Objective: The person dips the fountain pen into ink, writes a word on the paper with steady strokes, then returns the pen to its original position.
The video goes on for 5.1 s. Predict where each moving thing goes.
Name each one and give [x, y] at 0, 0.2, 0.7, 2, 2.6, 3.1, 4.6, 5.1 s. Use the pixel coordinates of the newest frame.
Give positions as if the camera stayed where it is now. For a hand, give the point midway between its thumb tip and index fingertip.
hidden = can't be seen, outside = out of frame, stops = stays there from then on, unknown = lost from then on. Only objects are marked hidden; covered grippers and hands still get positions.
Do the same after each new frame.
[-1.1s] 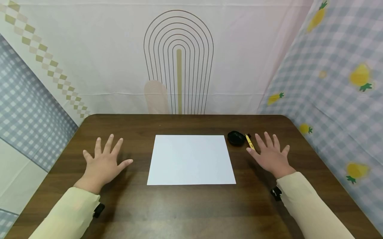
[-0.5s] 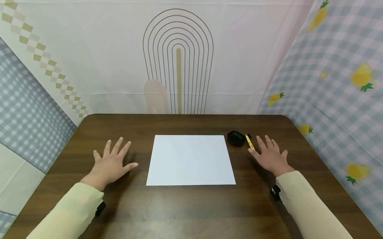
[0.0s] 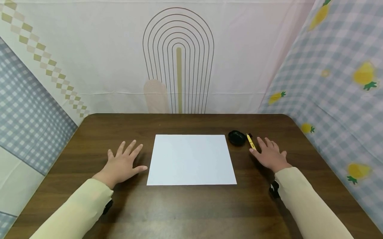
left hand: [146, 155] [149, 156] [155, 159] [159, 167] stops

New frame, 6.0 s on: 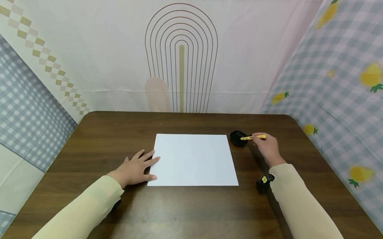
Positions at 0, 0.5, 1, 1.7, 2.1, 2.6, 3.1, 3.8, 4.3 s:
yellow fountain pen: [253, 137] [252, 137] [254, 133] [247, 132] [243, 132] [233, 133] [224, 134] [211, 136] [208, 137]
right hand: [254, 136] [254, 135] [256, 132] [249, 131] [244, 131] [234, 131] [225, 133] [212, 136] [208, 137]

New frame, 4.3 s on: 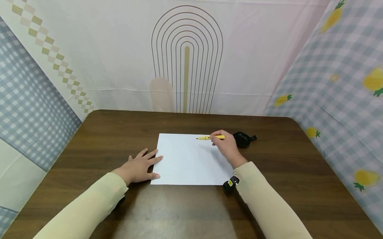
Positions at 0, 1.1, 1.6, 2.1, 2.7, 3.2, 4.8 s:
yellow fountain pen: [211, 137] [199, 141] [194, 142] [194, 142] [195, 142] [199, 142] [212, 142]
right hand: [212, 137] [199, 139] [195, 141] [195, 141] [197, 141] [200, 141] [214, 141]

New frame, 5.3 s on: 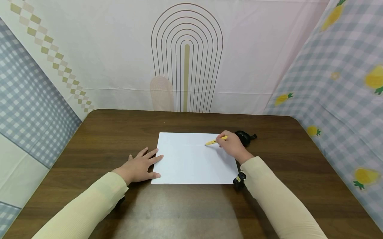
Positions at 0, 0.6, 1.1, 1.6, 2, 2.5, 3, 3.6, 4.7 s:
yellow fountain pen: [217, 141] [218, 141] [215, 136] [210, 135] [208, 135] [206, 134] stops
right hand: [218, 140] [220, 140] [217, 136] [212, 134] [210, 133] [207, 133] stops

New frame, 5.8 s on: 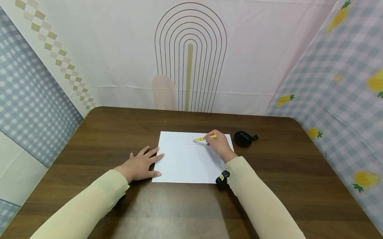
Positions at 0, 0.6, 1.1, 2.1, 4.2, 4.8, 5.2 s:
yellow fountain pen: [205, 138] [205, 140] [205, 141] [204, 145] [201, 152] [199, 155] [198, 156]
right hand: [207, 137] [207, 139] [207, 141] [206, 144] [203, 151] [201, 153] [200, 154]

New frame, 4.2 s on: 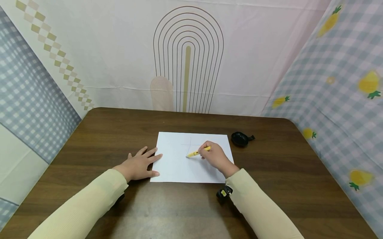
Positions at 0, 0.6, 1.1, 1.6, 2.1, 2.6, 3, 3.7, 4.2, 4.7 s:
yellow fountain pen: [199, 152] [197, 155] [196, 156] [196, 156] [195, 156] [198, 150] [201, 148] [202, 145] [204, 143] [203, 141]
right hand: [200, 151] [198, 153] [198, 154] [198, 155] [197, 154] [200, 149] [202, 147] [204, 144] [204, 142] [204, 141]

